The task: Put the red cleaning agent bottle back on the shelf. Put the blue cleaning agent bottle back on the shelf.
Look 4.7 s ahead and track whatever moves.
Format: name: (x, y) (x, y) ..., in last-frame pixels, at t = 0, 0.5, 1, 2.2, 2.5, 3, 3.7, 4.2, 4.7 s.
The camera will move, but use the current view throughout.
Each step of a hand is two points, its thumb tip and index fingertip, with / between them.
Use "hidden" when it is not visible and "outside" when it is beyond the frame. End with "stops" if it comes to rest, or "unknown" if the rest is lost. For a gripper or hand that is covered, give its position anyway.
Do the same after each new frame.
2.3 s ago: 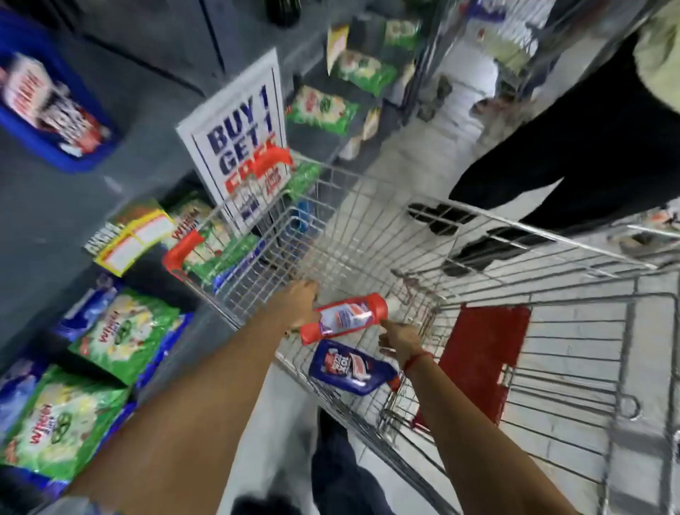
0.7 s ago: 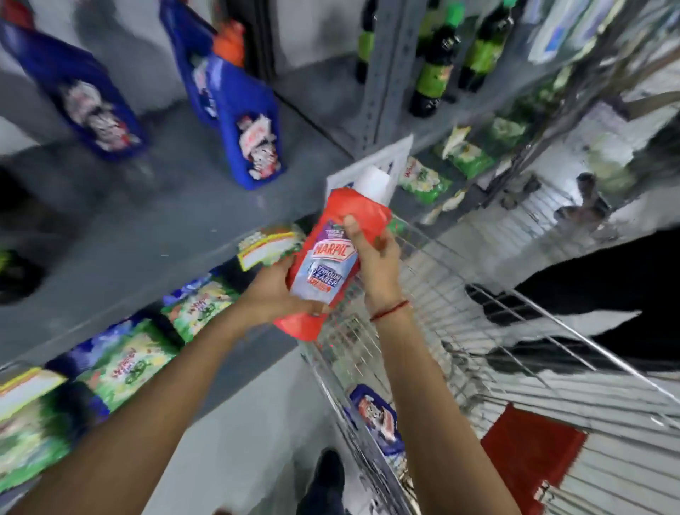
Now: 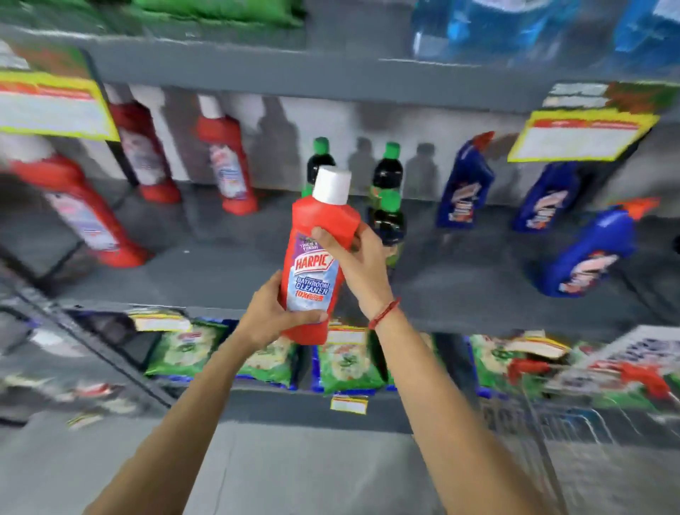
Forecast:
red Harpic bottle with white cap: (317, 263) (207, 221) (197, 215) hidden hidden hidden hidden hidden hidden
blue Harpic bottle with orange cap: outside outside outside outside outside outside (623, 384) (504, 271) (483, 241)
left hand: (325, 319)/(309, 280) (229, 263)/(207, 237) (223, 257)/(200, 235) outside outside outside (618, 442)/(583, 389) (496, 316)/(482, 282) (480, 279)/(462, 252)
right hand: (314, 237)/(324, 228) (186, 207)/(205, 190) (201, 215)/(229, 189) outside outside outside (632, 378)/(646, 372) (514, 278)/(525, 250) (493, 242)/(495, 221)

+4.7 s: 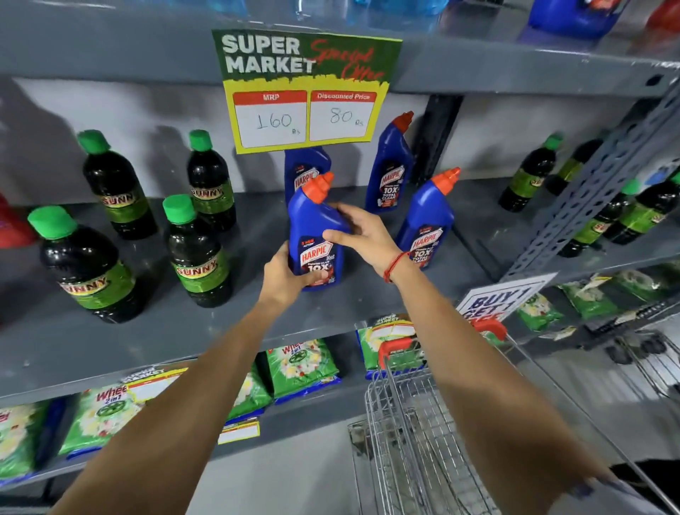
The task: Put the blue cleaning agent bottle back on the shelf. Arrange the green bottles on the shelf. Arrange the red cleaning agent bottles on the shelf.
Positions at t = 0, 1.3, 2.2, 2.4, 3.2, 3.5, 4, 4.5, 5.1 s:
blue Harpic bottle with orange cap: (316, 236) (322, 236) (333, 237) stops
dark Sunny bottle with green cap: (197, 254) (197, 254) (197, 254) (197, 254) (211, 251) (211, 251) (202, 253) stops
left hand: (326, 276)/(306, 249) (327, 289)/(312, 269) (153, 330)/(136, 331) (133, 323)/(72, 306) (136, 306)/(99, 293) (137, 306)/(98, 293) outside outside outside
right hand: (324, 236)/(327, 212) (385, 264)/(434, 248) (219, 318)/(253, 283) (182, 312)/(234, 271) (196, 300)/(226, 272) (194, 300)/(227, 271) (142, 319)/(168, 303) outside outside

